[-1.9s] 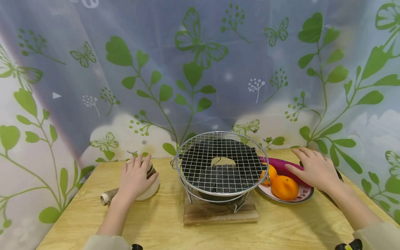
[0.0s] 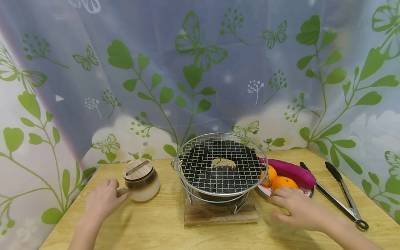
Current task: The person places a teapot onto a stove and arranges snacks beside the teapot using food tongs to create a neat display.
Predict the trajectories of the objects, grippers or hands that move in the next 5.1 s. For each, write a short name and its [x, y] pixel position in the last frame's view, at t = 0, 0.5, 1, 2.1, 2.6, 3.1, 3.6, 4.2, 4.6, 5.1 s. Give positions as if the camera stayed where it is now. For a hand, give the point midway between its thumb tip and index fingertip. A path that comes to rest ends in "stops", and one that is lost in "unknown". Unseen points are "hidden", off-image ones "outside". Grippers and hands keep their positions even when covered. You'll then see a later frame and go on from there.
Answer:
ceramic teapot with wooden lid: [142, 182] [142, 182] [142, 182] [142, 182] [141, 180] [142, 181] [142, 182] [141, 181] [138, 177] [140, 171]
right hand: [265, 205] [257, 211] [251, 215] unknown

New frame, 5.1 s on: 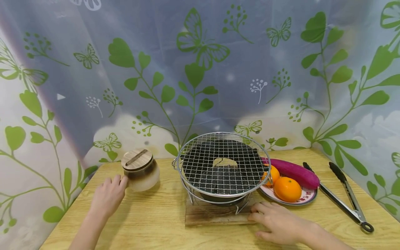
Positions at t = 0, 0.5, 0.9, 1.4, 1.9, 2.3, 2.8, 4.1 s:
ceramic teapot with wooden lid: [141, 172] [140, 166] [139, 162] [142, 153] [146, 146] [148, 145] [149, 139] [161, 126]
left hand: [127, 181] [127, 177] [127, 173] [127, 165] [131, 158] [130, 155] [131, 151] [142, 138]

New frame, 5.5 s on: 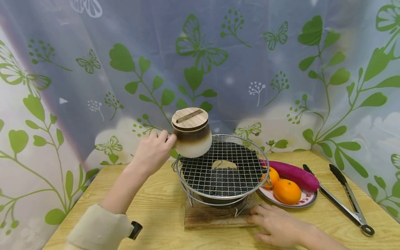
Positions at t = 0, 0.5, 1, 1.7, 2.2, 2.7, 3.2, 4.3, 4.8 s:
ceramic teapot with wooden lid: [192, 133] [197, 134] stops
left hand: [172, 141] [176, 142] [176, 145] [178, 144] [180, 144] [179, 144] [179, 146] [176, 142] [165, 146]

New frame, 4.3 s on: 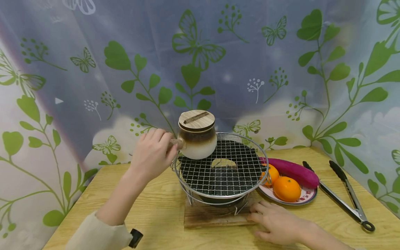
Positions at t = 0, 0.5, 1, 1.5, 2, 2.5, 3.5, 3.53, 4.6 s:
left hand: [174, 141] [163, 146] [156, 164] [162, 179] [172, 200] [183, 211] [192, 219] stops
right hand: [247, 221] [247, 221] [247, 221] [247, 221] [247, 221] [247, 222] [254, 218] [255, 217] [276, 197]

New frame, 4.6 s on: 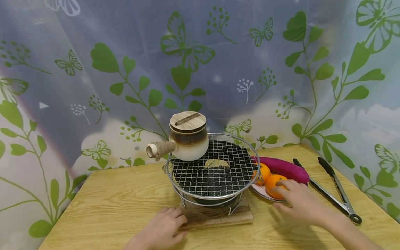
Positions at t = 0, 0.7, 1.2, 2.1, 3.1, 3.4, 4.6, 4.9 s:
right hand: [269, 194] [287, 178] [297, 173] [312, 172] [311, 174] stops

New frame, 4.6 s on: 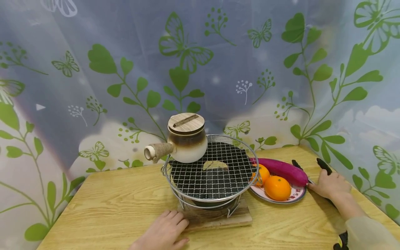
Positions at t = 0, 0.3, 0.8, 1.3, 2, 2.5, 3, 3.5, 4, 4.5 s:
black and steel food tongs: [327, 190] [327, 190] [328, 190] [329, 191] [338, 190] [338, 185] [339, 185] [339, 185] [335, 184] [331, 185]
right hand: [310, 177] [310, 178] [311, 178] [312, 178] [321, 176] [323, 176] [324, 176] [322, 177] [319, 177] [316, 175]

